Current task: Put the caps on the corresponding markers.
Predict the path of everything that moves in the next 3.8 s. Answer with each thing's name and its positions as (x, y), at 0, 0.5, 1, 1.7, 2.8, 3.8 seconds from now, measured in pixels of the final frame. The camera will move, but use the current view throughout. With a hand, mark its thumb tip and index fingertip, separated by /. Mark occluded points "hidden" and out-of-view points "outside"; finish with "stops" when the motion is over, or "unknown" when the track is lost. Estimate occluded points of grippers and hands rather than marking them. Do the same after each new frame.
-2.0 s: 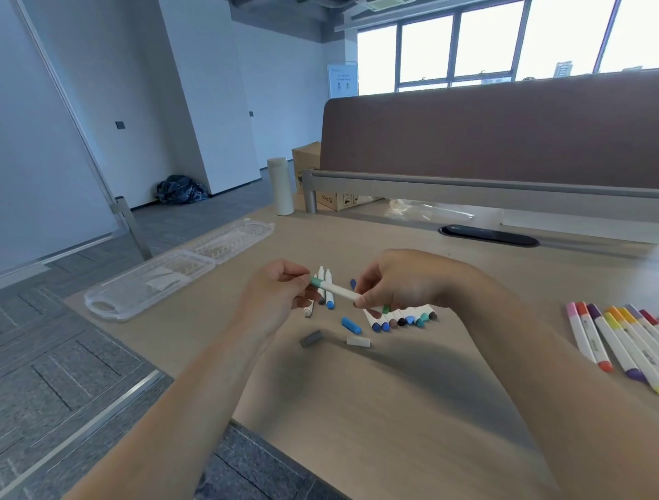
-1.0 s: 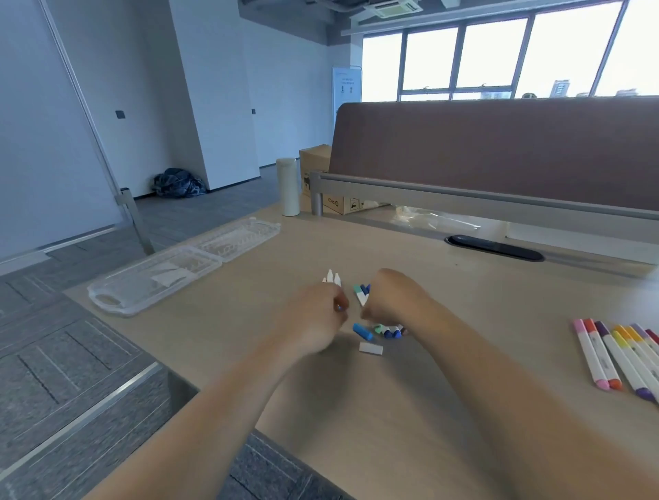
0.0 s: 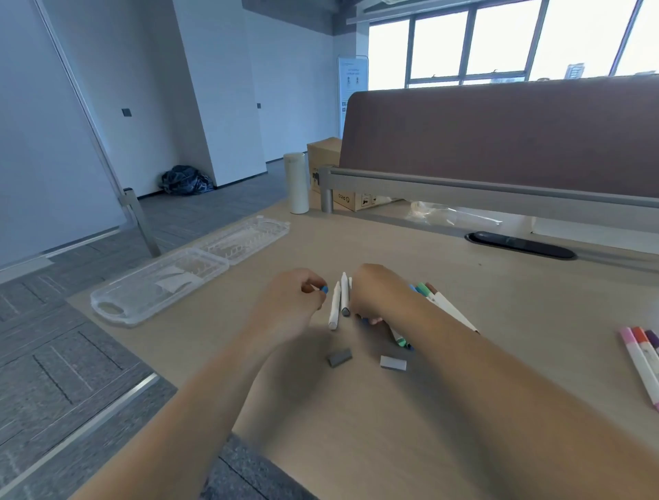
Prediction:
white marker with blue end: (352, 294) (377, 312) (385, 329) (402, 315) (402, 328) (402, 328)
blue marker cap: (322, 289) (327, 302) (337, 303) (380, 300) (391, 303) (391, 303)
white marker with dark grey end: (345, 294) (345, 294) (345, 294) (345, 294) hidden (372, 315)
dark grey marker cap: (339, 357) (339, 357) (339, 357) (339, 357) (312, 310) (342, 300)
left hand: (318, 294)/(329, 290) (326, 290)/(323, 290) (332, 290)/(327, 296) (340, 295)/(341, 279) (308, 307)/(311, 312) (331, 301)/(335, 300)
right hand: (360, 310)/(368, 306) (390, 325)/(393, 330) (378, 332)/(388, 337) (385, 315)/(400, 322) (353, 297)/(352, 298) (393, 333)/(395, 337)

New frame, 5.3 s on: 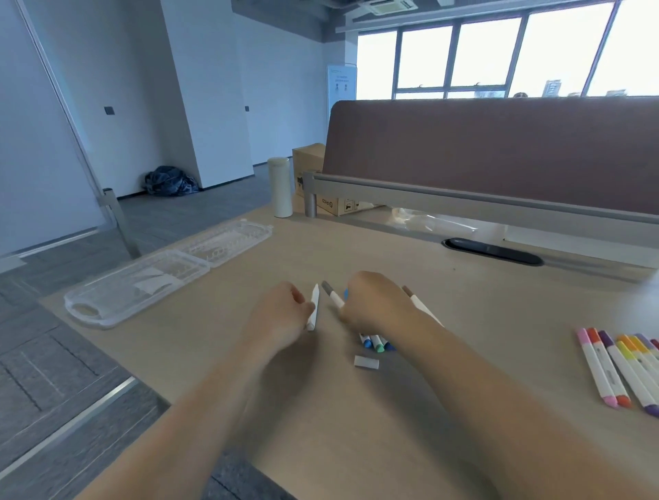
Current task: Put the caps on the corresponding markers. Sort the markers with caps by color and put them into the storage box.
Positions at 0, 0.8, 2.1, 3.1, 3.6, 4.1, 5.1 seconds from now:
white marker with dark grey end: (339, 301) (351, 319) (354, 327) stops
dark grey marker cap: (327, 288) hidden hidden hidden (351, 300) hidden hidden
white marker with light grey end: (313, 307) (310, 291) (330, 325) (334, 323) (343, 329) stops
light grey marker cap: (367, 362) (367, 362) (377, 304) (353, 282) (337, 302) stops
left hand: (306, 302)/(301, 304) (300, 311)/(302, 327) (303, 345)/(315, 342) (340, 327)/(343, 332) (339, 315)/(339, 336) (226, 289)/(223, 301) (134, 286)/(118, 307)
right hand: (353, 308)/(358, 312) (360, 320)/(365, 324) (391, 306)/(385, 306) (363, 285)/(352, 282) (371, 294)/(363, 307) (276, 291)/(274, 304) (208, 277)/(193, 285)

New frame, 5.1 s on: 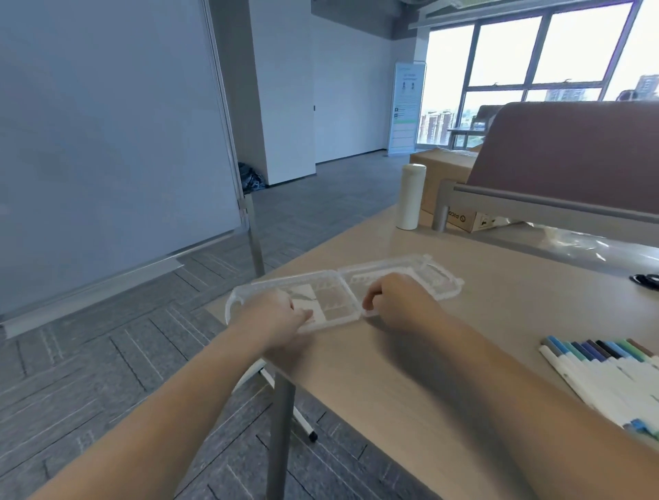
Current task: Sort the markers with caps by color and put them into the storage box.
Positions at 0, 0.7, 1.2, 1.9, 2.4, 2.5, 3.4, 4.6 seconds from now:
clear plastic storage box: (348, 295) (352, 300) (399, 297) outside outside outside outside outside
left hand: (310, 307)/(290, 327) (328, 318)/(327, 322) (356, 327)/(371, 331) outside outside outside outside outside
right hand: (381, 303)/(366, 310) (469, 300)/(467, 306) (540, 325)/(547, 322) unknown

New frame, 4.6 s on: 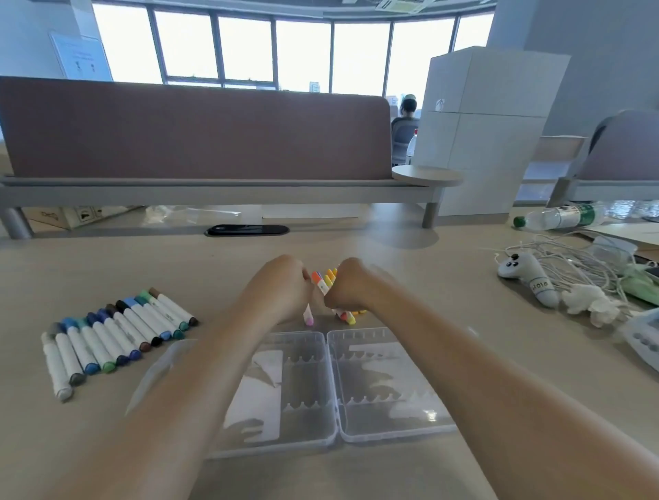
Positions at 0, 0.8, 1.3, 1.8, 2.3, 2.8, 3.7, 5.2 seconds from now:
orange-capped white marker: (323, 288) (472, 367) (475, 375) (473, 376) (472, 374) (479, 385) (480, 377) (360, 284)
left hand: (304, 283)/(309, 294) (427, 351)/(466, 349) (431, 357)/(471, 356) (429, 359)/(471, 364) (406, 318)/(430, 320) (429, 349)/(440, 364) (417, 352)/(428, 358) (335, 274)/(347, 279)
right hand: (332, 299)/(342, 302) (469, 368)/(491, 368) (465, 373)/(477, 360) (472, 375)/(480, 371) (449, 340)/(469, 345) (466, 365)/(471, 359) (468, 358)/(472, 358) (367, 286)/(365, 279)

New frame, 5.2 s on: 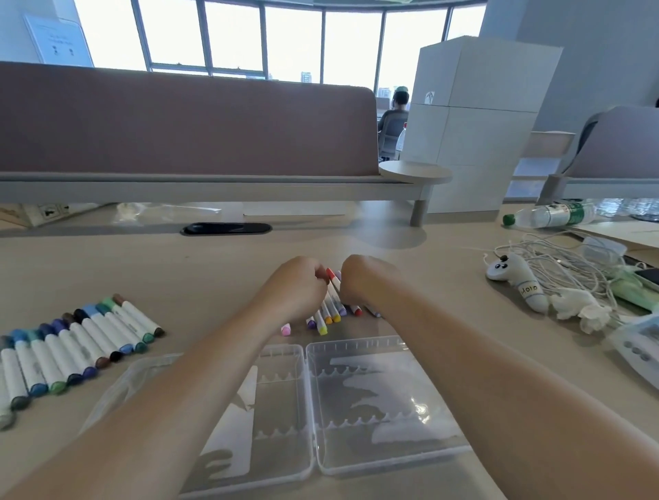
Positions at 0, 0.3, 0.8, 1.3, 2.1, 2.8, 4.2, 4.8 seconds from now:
orange-capped white marker: (343, 289) (372, 287) (408, 303) (408, 303) (408, 303) (406, 289) (447, 391) (448, 391)
red-capped white marker: (351, 303) (351, 303) (481, 404) (470, 397) (459, 390) stops
left hand: (315, 280)/(328, 284) (325, 282)/(341, 283) (450, 361)/(442, 348) (461, 377)/(444, 360) (432, 331)/(431, 336) (394, 292)/(399, 291) (429, 374)/(447, 391) (313, 293)/(327, 296)
right hand: (350, 291)/(349, 282) (381, 298)/(386, 300) (484, 403)/(506, 420) (470, 401)/(507, 415) (447, 350)/(486, 356) (412, 300)/(419, 301) (453, 398)/(485, 408) (350, 315)/(369, 319)

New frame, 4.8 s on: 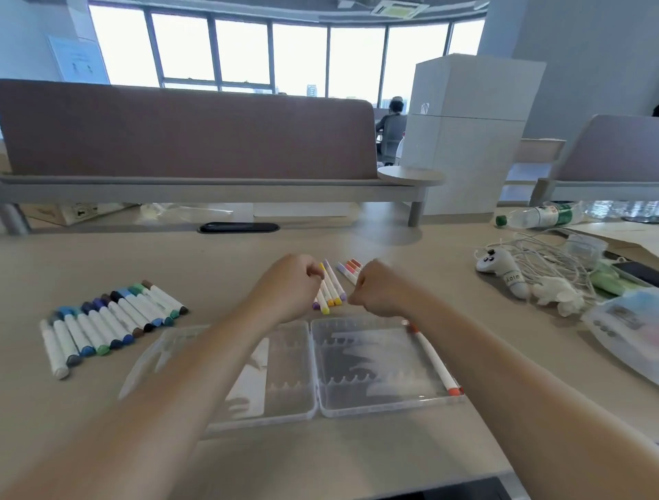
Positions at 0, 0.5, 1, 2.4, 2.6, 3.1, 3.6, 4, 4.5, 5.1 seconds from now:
pink-capped white marker: (285, 287) (285, 287) (285, 287) (408, 328) (423, 354) (422, 362) (422, 357) stops
coral-capped white marker: (348, 271) (348, 271) (348, 271) (348, 271) (348, 271) (348, 271) (348, 271) (348, 271) (363, 286) (418, 318)
left hand: (316, 273)/(328, 277) (311, 267)/(318, 276) (349, 265)/(368, 272) (387, 305)/(402, 308) (412, 336)/(412, 331) (426, 343)/(417, 347) (386, 292)/(387, 299) (349, 264)/(358, 272) (343, 271)/(353, 281) (380, 301)/(378, 316)
right hand: (349, 296)/(365, 298) (358, 286)/(364, 284) (380, 282)/(384, 279) (424, 342)/(435, 351) (438, 364)/(454, 378) (416, 368)/(441, 367) (402, 311)/(426, 318) (381, 281)/(384, 281) (370, 290)/(376, 289) (427, 329)/(441, 336)

